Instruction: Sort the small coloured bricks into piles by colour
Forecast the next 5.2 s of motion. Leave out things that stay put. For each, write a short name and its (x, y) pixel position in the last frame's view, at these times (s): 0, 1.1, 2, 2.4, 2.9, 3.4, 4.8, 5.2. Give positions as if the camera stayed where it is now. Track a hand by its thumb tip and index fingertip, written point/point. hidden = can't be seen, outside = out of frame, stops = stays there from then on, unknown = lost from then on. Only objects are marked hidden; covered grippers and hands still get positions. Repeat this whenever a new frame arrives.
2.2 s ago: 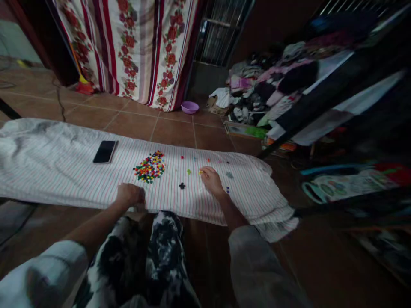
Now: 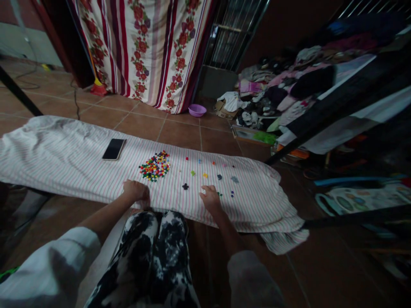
small beige brick: hidden hidden hidden hidden hidden (166, 158) (183, 170) (182, 169)
right hand: (202, 192)/(200, 188) (204, 187)/(201, 183) (173, 169)/(170, 163) (168, 167)/(163, 163) (167, 162)/(162, 160) (165, 159)/(163, 160) (183, 169)/(182, 171) (182, 171)/(180, 169)

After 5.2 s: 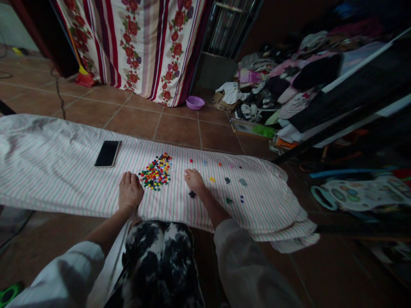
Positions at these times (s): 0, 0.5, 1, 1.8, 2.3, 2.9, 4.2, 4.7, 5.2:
small beige brick: hidden hidden hidden hidden hidden hidden (158, 161) (178, 164) (186, 172)
right hand: (186, 176)/(184, 173) (187, 177)/(181, 177) (186, 177)/(182, 173) (186, 177)/(182, 175) (183, 173)/(180, 169) (167, 168)/(164, 169) (159, 162)/(158, 163) (181, 165)/(176, 164) (188, 173)/(184, 171)

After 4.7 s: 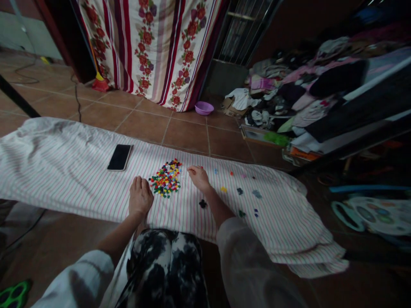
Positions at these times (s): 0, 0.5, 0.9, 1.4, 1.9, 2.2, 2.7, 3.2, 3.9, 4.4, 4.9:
small beige brick: (188, 170) (196, 180) (195, 181) (195, 181) (194, 182) hidden hidden hidden hidden hidden hidden
small white brick: hidden hidden hidden hidden hidden hidden hidden (182, 174) (185, 179) (221, 199) (223, 207)
right hand: (191, 171)/(186, 171) (198, 181)/(194, 178) (199, 184)/(193, 181) (196, 184)/(192, 182) (195, 184)/(193, 181) (194, 180)/(191, 177) (183, 177)/(180, 175) (183, 176)/(180, 176) (186, 181)/(184, 179) (223, 201)/(217, 197) (228, 213)/(219, 205)

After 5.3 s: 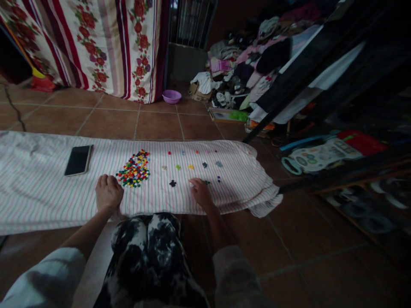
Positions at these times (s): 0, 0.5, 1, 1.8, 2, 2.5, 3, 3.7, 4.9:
small beige brick: hidden hidden hidden hidden hidden hidden (142, 162) (165, 160) (163, 166)
right hand: (193, 188)/(188, 182) (192, 187)/(189, 182) (184, 180)/(181, 177) (150, 174)/(142, 173) (149, 170)/(141, 169) (143, 164)/(142, 165) (144, 163)/(141, 164) (167, 161)/(163, 161) (165, 169)/(161, 168)

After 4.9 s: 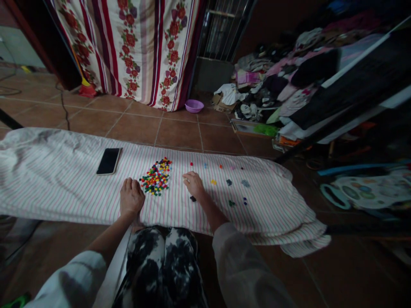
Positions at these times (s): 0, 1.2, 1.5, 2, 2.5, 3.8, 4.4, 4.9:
small dark grey brick: hidden hidden hidden hidden (164, 171) (215, 185) (235, 185) (229, 182)
right hand: (185, 181)/(181, 178) (181, 175)/(174, 174) (170, 178)/(163, 177) (167, 173)/(164, 173) (165, 172)/(163, 172) (216, 188)/(211, 183) (237, 189)/(231, 183) (232, 186)/(227, 180)

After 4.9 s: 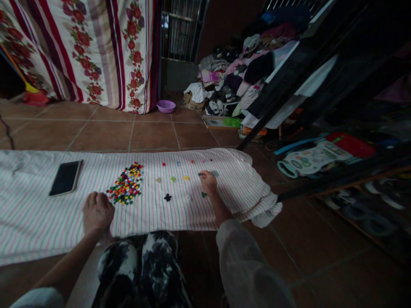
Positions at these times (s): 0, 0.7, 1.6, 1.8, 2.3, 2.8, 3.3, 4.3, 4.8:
right hand: (203, 177)/(199, 173) (199, 175)/(196, 170) (128, 188)/(125, 185) (131, 184)/(128, 182) (139, 178)/(132, 178) (136, 177)/(134, 179) (133, 177)/(133, 177) (128, 179)/(128, 178) (146, 185)/(141, 181)

